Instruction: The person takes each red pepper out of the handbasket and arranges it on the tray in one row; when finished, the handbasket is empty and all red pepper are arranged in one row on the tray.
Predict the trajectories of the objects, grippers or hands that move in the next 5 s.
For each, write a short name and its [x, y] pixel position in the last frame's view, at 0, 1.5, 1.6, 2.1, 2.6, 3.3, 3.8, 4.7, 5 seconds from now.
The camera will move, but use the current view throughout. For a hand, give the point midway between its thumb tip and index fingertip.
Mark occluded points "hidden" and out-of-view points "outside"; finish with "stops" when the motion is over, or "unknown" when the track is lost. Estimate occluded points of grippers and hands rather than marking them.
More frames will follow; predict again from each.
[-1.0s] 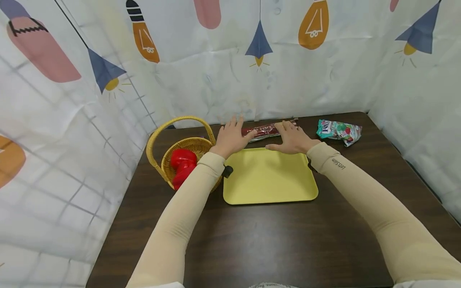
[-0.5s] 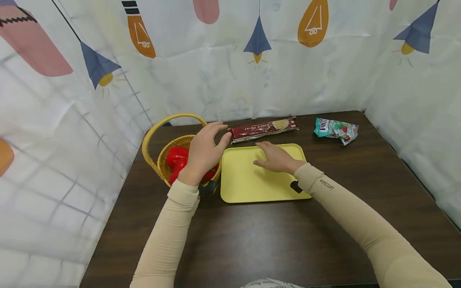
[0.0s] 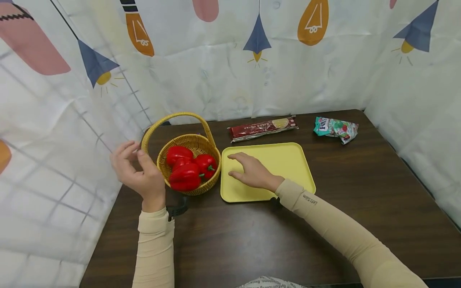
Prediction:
red bell pepper: [185, 178] [188, 177] [192, 174] [222, 156] [246, 146] [244, 156] [234, 158] [228, 158] [228, 158]
left hand: [131, 146] [149, 158] [149, 159] [148, 160] [148, 160] [148, 160] [148, 160] [144, 160] [144, 161]
right hand: [221, 166] [186, 175] [189, 173] [215, 153] [242, 144] [239, 154] [230, 156] [226, 156] [224, 148]

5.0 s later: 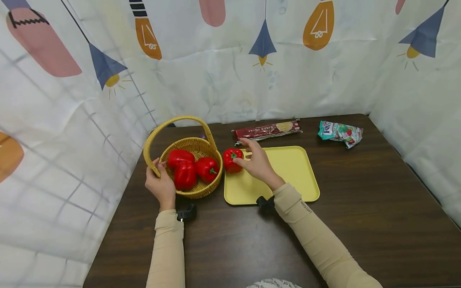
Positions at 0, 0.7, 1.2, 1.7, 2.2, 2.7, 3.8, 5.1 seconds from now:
red bell pepper: [184, 176] [184, 176] [183, 176] [184, 176] [182, 177] [187, 170] [219, 174] [264, 149]
right hand: [229, 150] [180, 168] [171, 169] [173, 171] [172, 175] [178, 167] [212, 175] [259, 147]

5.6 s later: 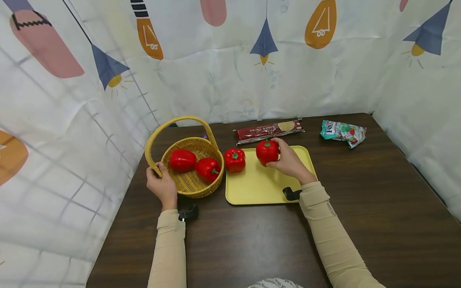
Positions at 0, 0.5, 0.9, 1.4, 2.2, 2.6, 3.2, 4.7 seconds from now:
red bell pepper: [267, 153] [269, 156] [265, 157] [258, 158] stops
red bell pepper: [208, 170] [208, 170] [208, 170] [208, 170] [208, 170] [208, 170] [202, 169] [193, 173]
right hand: [263, 152] [264, 156] [260, 155] [253, 157] [252, 154] [236, 150] [192, 166] [186, 171]

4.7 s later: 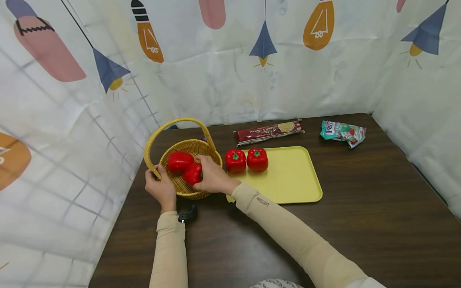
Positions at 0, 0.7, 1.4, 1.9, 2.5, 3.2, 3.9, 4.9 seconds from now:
red bell pepper: [194, 174] [214, 165] [247, 156] [269, 144] [288, 144] [284, 155] [280, 158] [279, 158]
right hand: [186, 172] [206, 160] [241, 150] [266, 137] [282, 136] [277, 150] [274, 155] [282, 135]

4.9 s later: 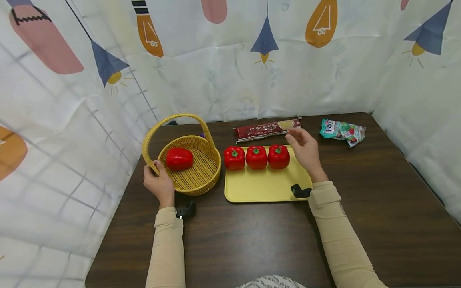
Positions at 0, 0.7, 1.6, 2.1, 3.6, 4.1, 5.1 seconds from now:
red bell pepper: [179, 158] [179, 158] [181, 159] [180, 159] [179, 167] [177, 169] [199, 161]
right hand: [282, 133] [211, 157] [175, 162] [172, 155] [171, 167] [168, 170] [191, 159]

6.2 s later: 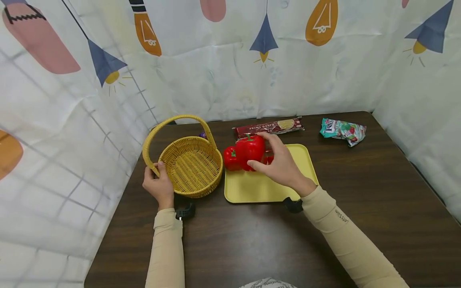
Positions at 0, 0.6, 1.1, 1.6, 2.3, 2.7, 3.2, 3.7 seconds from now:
red bell pepper: [250, 152] [297, 145] [310, 149] [309, 153] [306, 157] [306, 157] stops
right hand: [246, 148] [295, 143] [311, 146] [310, 151] [306, 156] [303, 153] [300, 153] [305, 154]

